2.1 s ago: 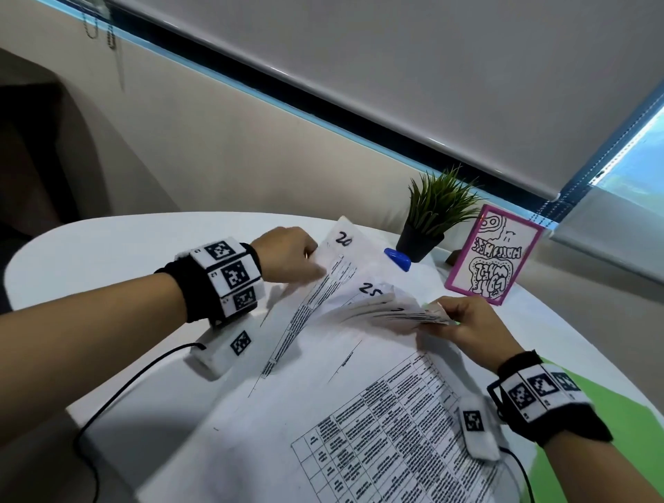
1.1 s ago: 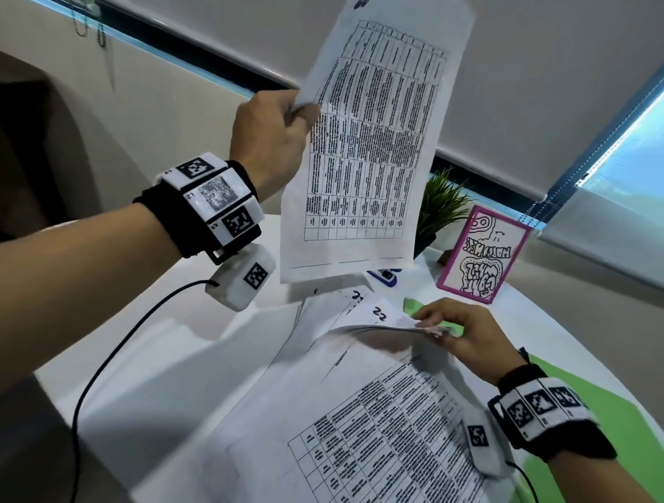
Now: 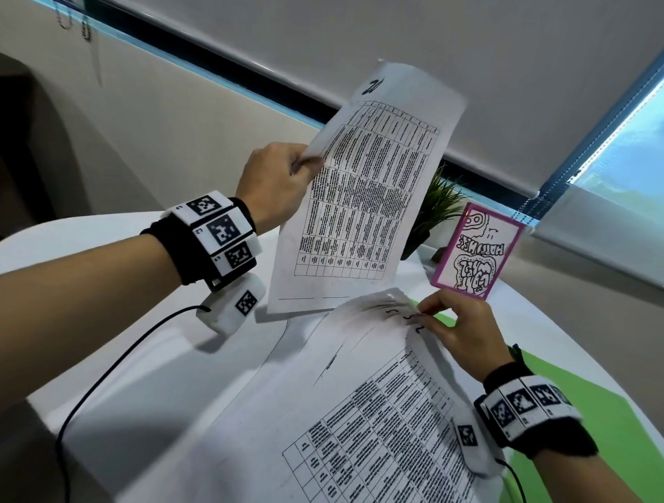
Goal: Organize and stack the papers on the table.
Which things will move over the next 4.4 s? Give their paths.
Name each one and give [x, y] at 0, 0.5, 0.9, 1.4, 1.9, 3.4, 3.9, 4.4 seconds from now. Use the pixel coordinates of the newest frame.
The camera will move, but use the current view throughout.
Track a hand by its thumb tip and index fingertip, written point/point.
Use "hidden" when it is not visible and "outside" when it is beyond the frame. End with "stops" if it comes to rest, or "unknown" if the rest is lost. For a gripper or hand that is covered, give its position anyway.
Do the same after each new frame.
printed sheet numbered 20: [358, 192] [365, 196] [363, 195] [358, 182] [377, 143] [361, 305] [380, 290] hidden
stack of printed papers: [348, 410] [345, 409] [343, 408] [345, 410] [347, 415] [372, 417] [373, 411] [362, 404]
left hand: [322, 156]/[298, 182] [330, 163]/[305, 187] [323, 164]/[302, 187] [314, 151]/[300, 177] [321, 115]/[318, 145] [350, 315]/[332, 309] [356, 308]/[325, 302] [367, 299]/[339, 310]
right hand: [416, 321]/[421, 314] [399, 329]/[403, 288] [387, 330]/[395, 301] [405, 338]/[406, 297] [414, 343]/[415, 338] [423, 337]/[421, 338] [424, 321]/[419, 306] [416, 322]/[416, 295]

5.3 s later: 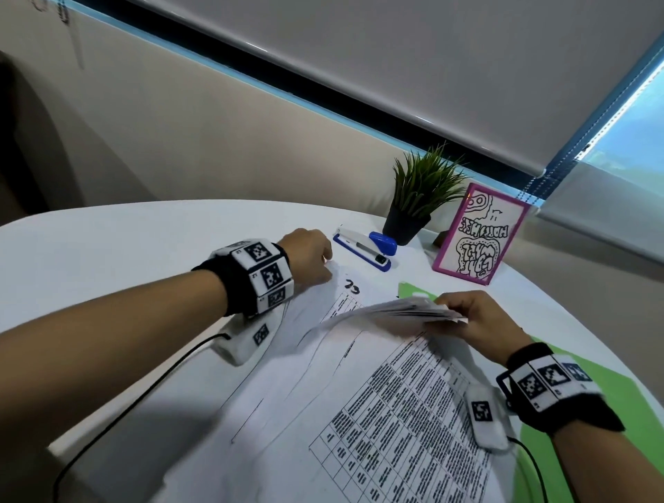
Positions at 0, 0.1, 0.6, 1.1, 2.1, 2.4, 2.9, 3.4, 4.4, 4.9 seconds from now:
stack of printed papers: [363, 410] [361, 403] [357, 400] [358, 398] [356, 403] [356, 402] [355, 402] [356, 407] [377, 399] [360, 395]
printed sheet numbered 6: hidden hidden [312, 291] [312, 291] [312, 291] [312, 291] [312, 291] [309, 298] [319, 309] [346, 275]
left hand: [329, 273]/[328, 259] [335, 273]/[335, 263] [363, 248]/[360, 254] [354, 294]/[345, 286] [320, 264]/[321, 266] [343, 310]/[334, 290] [369, 241]/[353, 276] [318, 270]/[318, 264] [329, 286]/[324, 288] [339, 271]/[319, 291]
right hand: [428, 328]/[430, 327] [428, 327]/[421, 319] [409, 314]/[398, 294] [409, 322]/[409, 302] [410, 319]/[408, 312] [408, 319]/[407, 312] [408, 324]/[406, 313] [413, 325]/[413, 321] [414, 320]/[410, 315] [408, 314]/[411, 288]

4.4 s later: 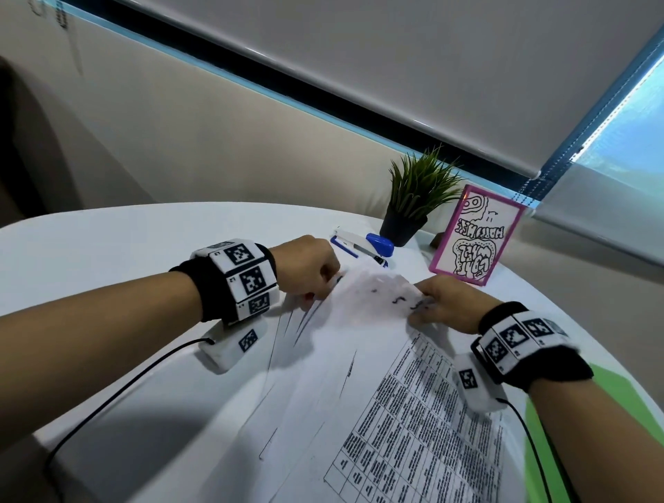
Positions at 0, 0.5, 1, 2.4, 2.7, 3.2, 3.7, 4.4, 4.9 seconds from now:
stack of printed papers: [373, 399] [357, 396] [358, 398] [360, 399] [358, 396] [365, 407] [364, 400] [367, 413] [385, 419]
printed sheet numbered 6: [314, 309] [341, 275] [346, 277] [349, 277] [348, 278] [364, 279] [326, 271] [445, 157] [408, 300]
left hand: [325, 288]/[321, 290] [335, 272]/[315, 292] [338, 272]/[314, 290] [327, 287]/[320, 292] [326, 287]/[319, 292] [370, 227]/[359, 236] [301, 301]/[285, 295] [361, 167]/[365, 160] [367, 326]/[355, 329]
right hand: [411, 321]/[407, 315] [405, 315]/[407, 289] [420, 303]/[413, 287] [422, 293]/[419, 296] [401, 310]/[412, 304] [407, 312]/[417, 315] [425, 334]/[418, 330] [442, 336]/[427, 326] [440, 325]/[439, 319]

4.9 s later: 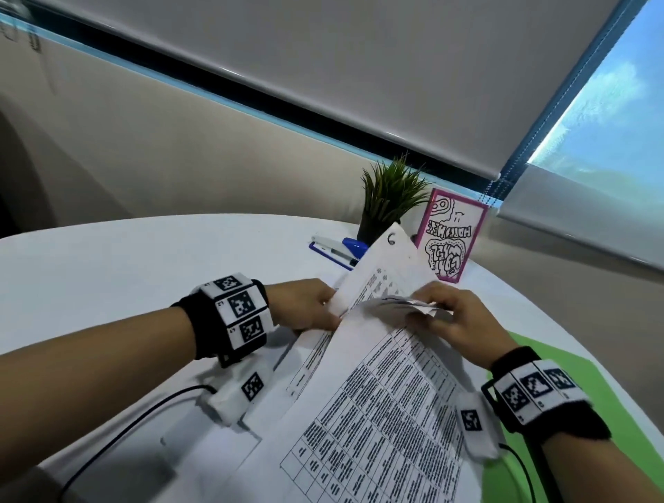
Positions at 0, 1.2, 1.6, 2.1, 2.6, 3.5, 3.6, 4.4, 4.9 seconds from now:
stack of printed papers: [363, 410] [356, 404] [350, 399] [350, 401] [349, 399] stops
left hand: [342, 323]/[331, 326] [294, 327]/[286, 326] [323, 305]/[324, 297] [301, 300]/[296, 305] [319, 305]/[307, 297] [303, 288]/[303, 276] [305, 282]/[304, 275] [334, 316]/[319, 309] [303, 256]/[296, 267]
right hand: [410, 318]/[409, 312] [397, 325]/[400, 314] [396, 324]/[400, 317] [401, 325]/[401, 311] [399, 325]/[407, 321] [396, 319]/[398, 319] [398, 319]/[402, 317] [393, 316]/[400, 312] [393, 316]/[394, 315]

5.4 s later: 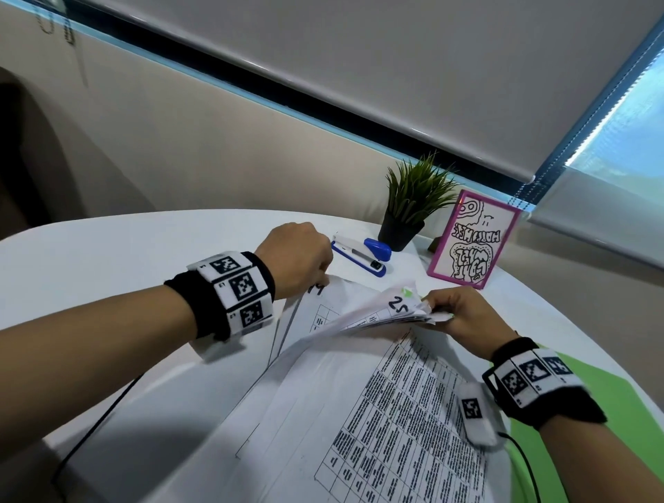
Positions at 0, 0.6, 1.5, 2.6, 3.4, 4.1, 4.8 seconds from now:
stack of printed papers: [363, 404] [363, 405] [362, 409] [372, 417] [381, 427] [373, 409] [384, 408]
printed sheet numbered 19: [316, 311] [331, 297] [314, 294] [358, 171] [386, 272] [392, 272] [385, 298]
left hand: [329, 274]/[314, 275] [342, 285]/[322, 265] [325, 251]/[353, 212] [326, 78]/[316, 60] [365, 200]/[358, 190] [368, 304]/[367, 300] [374, 274]/[363, 301]
right hand: [415, 324]/[419, 324] [419, 319]/[412, 314] [400, 330]/[396, 297] [430, 332]/[448, 334] [442, 333]/[460, 334] [424, 308]/[430, 306] [419, 314]/[429, 310]

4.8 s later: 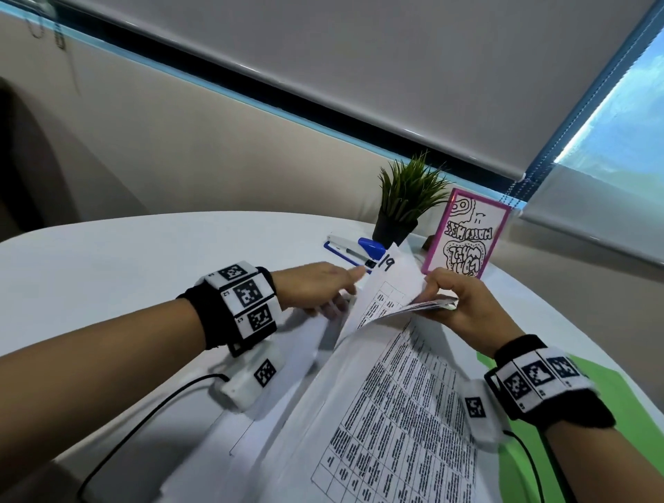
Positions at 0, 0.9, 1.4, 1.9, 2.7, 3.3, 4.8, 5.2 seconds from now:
stack of printed papers: [379, 404] [381, 391] [386, 412] [380, 410] [368, 407] [375, 413] [356, 406] [360, 409]
left hand: [367, 272]/[357, 299] [348, 306]/[347, 326] [342, 341]/[337, 317] [349, 344]/[363, 326] [336, 319]/[320, 308] [351, 332]/[322, 317] [294, 289]/[279, 295] [298, 304]/[293, 267]
right hand: [412, 311]/[422, 307] [432, 300]/[418, 276] [435, 330]/[434, 326] [408, 329]/[403, 315] [404, 326]/[403, 318] [410, 335]/[410, 324] [410, 328]/[414, 291] [415, 340]/[417, 337]

